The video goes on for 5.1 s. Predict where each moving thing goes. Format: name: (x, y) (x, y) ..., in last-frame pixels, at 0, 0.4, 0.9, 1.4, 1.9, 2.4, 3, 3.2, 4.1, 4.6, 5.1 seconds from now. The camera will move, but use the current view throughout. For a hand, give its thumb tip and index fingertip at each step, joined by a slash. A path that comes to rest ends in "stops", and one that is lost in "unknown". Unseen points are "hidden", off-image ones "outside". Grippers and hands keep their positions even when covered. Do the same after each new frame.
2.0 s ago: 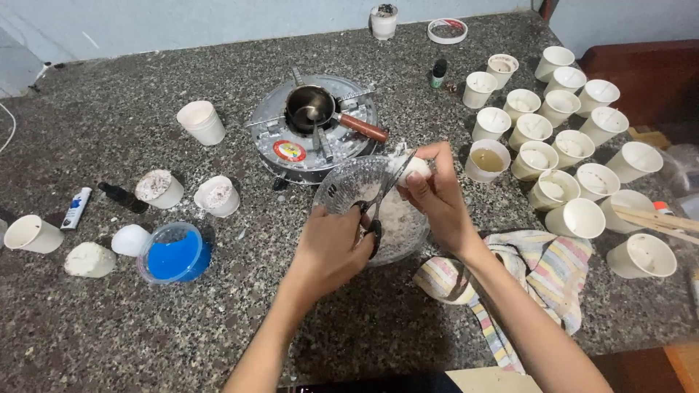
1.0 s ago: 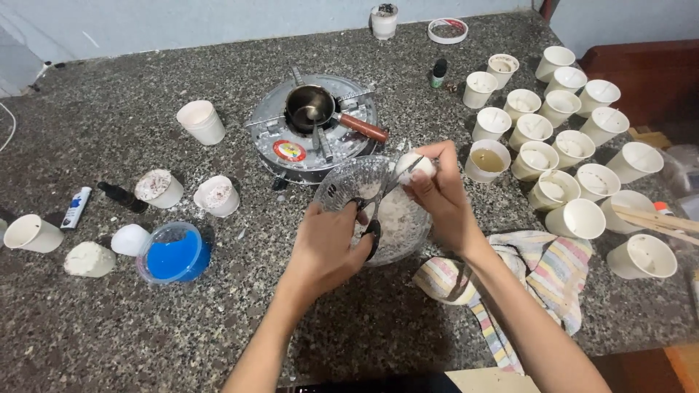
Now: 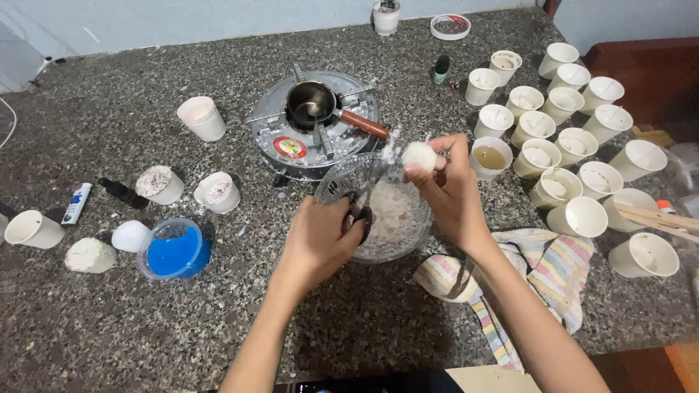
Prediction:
black-handled scissors: (367, 192) (357, 172) (373, 184) (389, 199) (387, 200) (385, 204) (380, 195) (379, 191) (385, 192) (379, 197) (379, 196)
small white candle: (418, 158) (415, 159) (419, 158) (426, 161) (422, 166) (425, 165) (420, 146) (415, 145) (420, 152) (409, 160) (414, 157)
left hand: (362, 229)/(351, 228) (351, 215)/(339, 204) (345, 213)/(390, 238) (381, 240)/(385, 238) (382, 235)/(377, 234) (375, 232)/(370, 235) (371, 225)/(365, 212) (373, 224)/(361, 203) (373, 227)/(369, 218) (372, 227)/(368, 225) (368, 219)/(367, 224)
right hand: (408, 164)/(428, 151) (407, 163)/(410, 148) (423, 155)/(422, 149) (432, 157)/(425, 154) (420, 165)/(417, 165) (424, 162)/(422, 162) (419, 139)/(417, 141) (411, 137)/(409, 140) (418, 147)/(415, 150) (404, 157)/(403, 163) (412, 152)/(409, 156)

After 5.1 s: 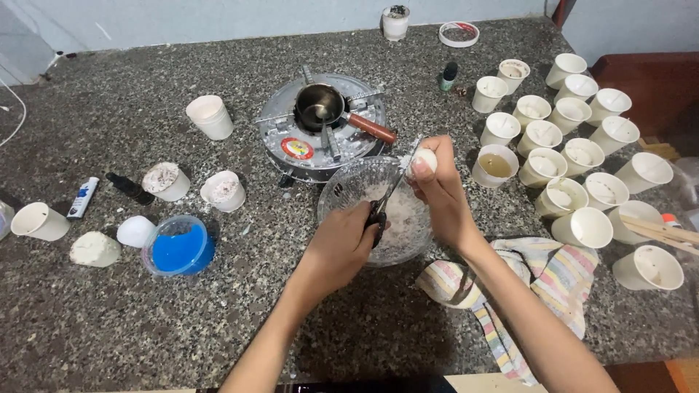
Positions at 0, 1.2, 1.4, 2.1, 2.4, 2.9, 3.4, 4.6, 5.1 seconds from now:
left hand: (374, 222)/(372, 227) (381, 233)/(374, 227) (379, 234)/(376, 235) (376, 228)/(373, 219) (379, 236)/(373, 232) (375, 228)/(369, 212) (380, 232)/(378, 233) (383, 233)/(378, 232) (383, 235)/(376, 218)
right hand: (421, 157)/(418, 160) (418, 159)/(415, 165) (419, 161)/(415, 165) (427, 154)/(426, 159) (406, 170)/(405, 175) (415, 163)/(416, 172) (419, 162)/(410, 166) (427, 159)/(419, 163) (432, 152)/(425, 157)

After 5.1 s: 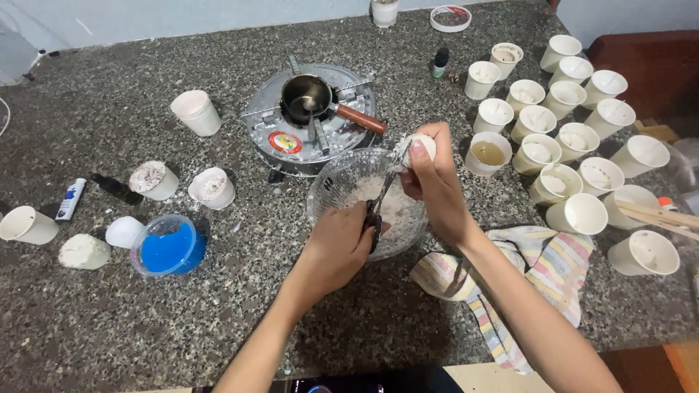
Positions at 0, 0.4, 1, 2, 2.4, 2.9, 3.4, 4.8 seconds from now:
small white candle: (419, 150) (420, 145) (412, 154) (414, 154) (414, 153) (408, 158) (404, 160) (412, 155)
left hand: (374, 228)/(367, 211) (372, 225)/(365, 211) (369, 229)/(364, 217) (372, 227)/(365, 212) (372, 226)/(367, 222) (365, 224)/(360, 213) (368, 228)/(363, 222) (366, 227)/(360, 226)
right hand: (419, 142)/(412, 147) (426, 141)/(411, 143) (410, 150)/(405, 155) (410, 151)/(405, 156) (414, 147)/(405, 153) (404, 155)/(402, 168) (411, 154)/(402, 163) (412, 150)/(404, 158)

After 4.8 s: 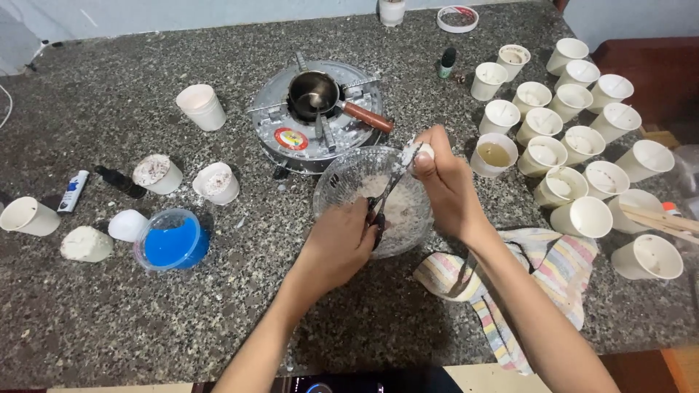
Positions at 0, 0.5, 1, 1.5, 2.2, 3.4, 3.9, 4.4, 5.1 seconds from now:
black-handled scissors: (384, 195) (385, 192) (375, 181) (373, 181) (370, 183) (363, 172) (381, 184) (382, 192) (388, 193)
left hand: (372, 226)/(366, 225) (372, 221)/(363, 204) (369, 221)/(358, 217) (362, 224)/(354, 220) (362, 213)/(350, 223) (352, 212)/(334, 229) (373, 222)/(362, 197) (376, 227)/(367, 224) (378, 221)/(370, 220)
right hand: (422, 149)/(413, 158) (432, 145)/(421, 153) (428, 140)/(410, 150) (431, 142)/(413, 158) (440, 137)/(417, 143) (436, 140)/(412, 136) (416, 156)/(410, 169) (417, 161)/(407, 168) (439, 146)/(428, 153)

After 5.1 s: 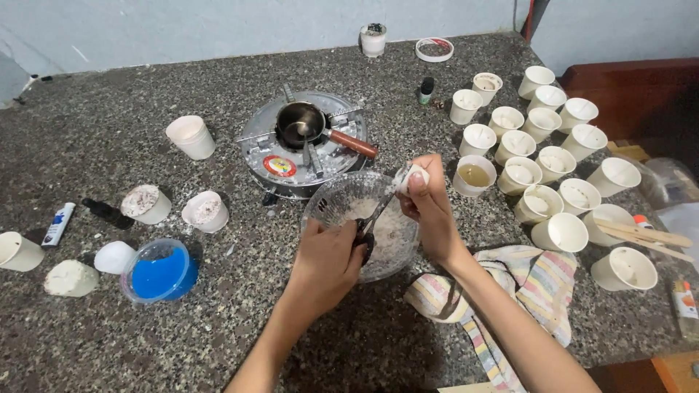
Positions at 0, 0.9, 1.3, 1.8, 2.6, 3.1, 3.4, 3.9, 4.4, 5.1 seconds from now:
small white candle: (413, 178) (414, 180) (418, 174) (391, 192) (404, 185) (409, 183) (406, 182) (397, 188) (387, 178) (392, 178)
left hand: (364, 244)/(357, 243) (364, 243)/(360, 232) (367, 245)/(360, 239) (364, 252)/(356, 237) (367, 256)/(353, 225) (360, 245)/(353, 230) (364, 250)/(353, 232) (363, 251)/(358, 227) (363, 250)/(343, 221) (354, 246)/(341, 228)
right hand: (418, 171)/(409, 178) (420, 175)/(409, 184) (424, 168)/(413, 173) (398, 192)/(386, 194) (418, 180)/(399, 186) (419, 179)/(402, 185) (416, 181)/(402, 183) (408, 192)/(396, 185) (395, 190)/(388, 165) (398, 192)/(389, 164)

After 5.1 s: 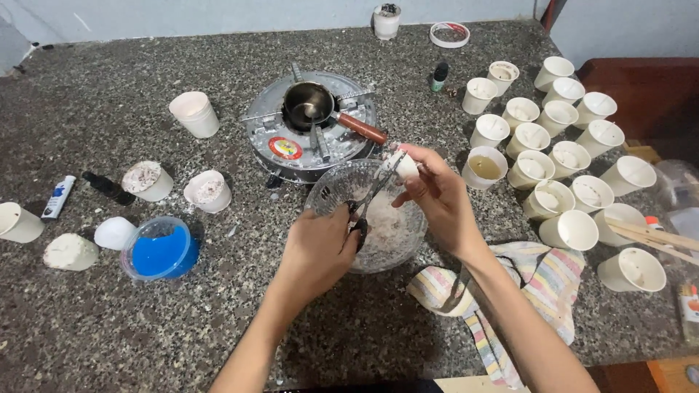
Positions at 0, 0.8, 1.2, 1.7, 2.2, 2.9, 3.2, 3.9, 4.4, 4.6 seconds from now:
black-handled scissors: (368, 199) (370, 201) (368, 203) (369, 198) (375, 199) (374, 206) stops
left hand: (360, 233)/(347, 214) (362, 238)/(347, 211) (360, 235)/(348, 224) (367, 230)/(356, 213) (369, 238)/(350, 211) (367, 237)/(356, 222) (370, 233)/(362, 223) (371, 242)/(362, 228) (369, 234)/(364, 224) (366, 233)/(361, 223)
right hand: (410, 180)/(402, 150) (405, 178)/(398, 146) (410, 175)/(401, 142) (411, 174)/(398, 145) (422, 168)/(412, 152) (423, 166)/(425, 162) (428, 167)/(430, 163) (419, 177)/(432, 171) (416, 166)/(432, 152) (419, 168)/(431, 132)

